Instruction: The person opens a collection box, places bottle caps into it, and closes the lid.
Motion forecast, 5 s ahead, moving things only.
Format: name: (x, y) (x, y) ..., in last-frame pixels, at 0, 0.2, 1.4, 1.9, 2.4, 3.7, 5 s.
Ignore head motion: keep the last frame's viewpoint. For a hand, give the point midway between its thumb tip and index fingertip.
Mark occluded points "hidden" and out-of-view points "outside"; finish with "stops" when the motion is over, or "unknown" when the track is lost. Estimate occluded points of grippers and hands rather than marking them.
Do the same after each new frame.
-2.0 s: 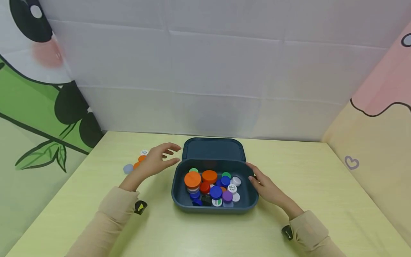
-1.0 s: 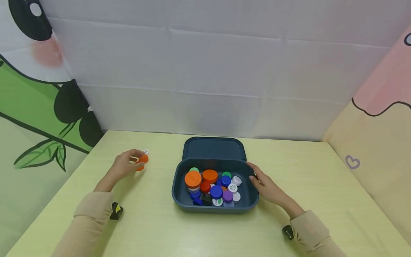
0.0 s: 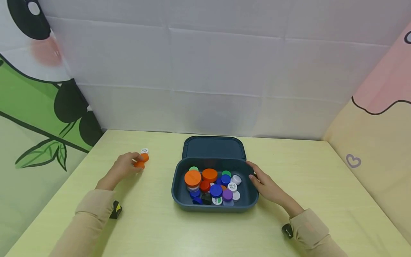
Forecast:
orange bottle cap: (139, 165) (141, 164) (186, 167) (190, 187) (189, 190) (190, 196) (190, 196)
left hand: (138, 165) (139, 164) (185, 169) (189, 190) (187, 193) (175, 161) (143, 152)

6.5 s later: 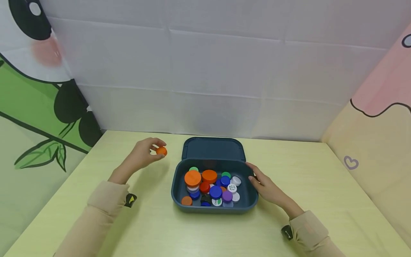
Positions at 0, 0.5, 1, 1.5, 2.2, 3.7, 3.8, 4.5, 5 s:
orange bottle cap: (161, 151) (188, 166) (199, 189) (198, 195) (201, 199) stops
left hand: (159, 151) (186, 167) (196, 191) (195, 195) (195, 196) (136, 156) (133, 157) (128, 165) (132, 164)

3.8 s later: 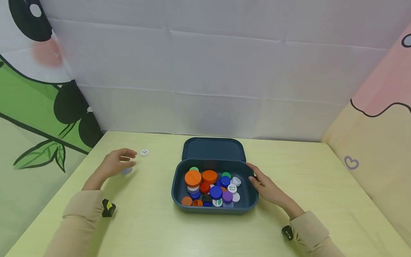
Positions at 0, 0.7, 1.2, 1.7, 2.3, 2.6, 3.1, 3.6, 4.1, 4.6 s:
pale blue translucent bottle cap: (127, 171) (127, 168) (130, 166) (145, 160) (178, 171) (188, 182) (191, 193) (190, 196) stops
left hand: (132, 158) (127, 166) (130, 166) (145, 160) (177, 172) (187, 184) (189, 196) (188, 198) (188, 196) (187, 185)

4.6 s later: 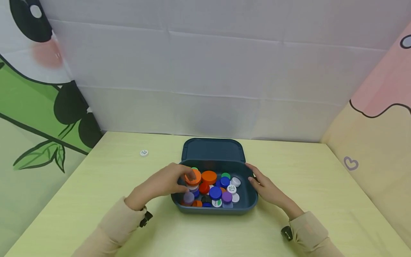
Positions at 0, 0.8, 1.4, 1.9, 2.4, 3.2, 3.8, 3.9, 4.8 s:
white printed bottle cap: (144, 153) hidden hidden (145, 152) (145, 153) (156, 147) (190, 163) (194, 169) (201, 193)
left hand: (186, 186) (156, 149) (142, 147) (142, 151) (142, 152) (154, 147) (187, 164) (191, 170) (198, 194)

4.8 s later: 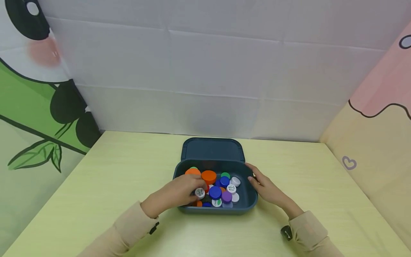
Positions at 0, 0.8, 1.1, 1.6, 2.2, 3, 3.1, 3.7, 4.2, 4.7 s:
left hand: (197, 194) (198, 191) (195, 173) (181, 145) (175, 148) (177, 154) (176, 154) (175, 152) (173, 150) (176, 144)

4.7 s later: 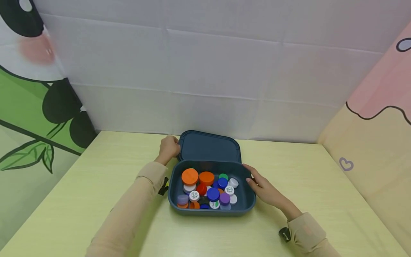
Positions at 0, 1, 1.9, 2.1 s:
dark blue box lid: (209, 147) (207, 138) (211, 132) (213, 133)
left hand: (173, 145) (169, 133) (170, 128) (171, 129)
right hand: (238, 171) (239, 171) (244, 156) (247, 148)

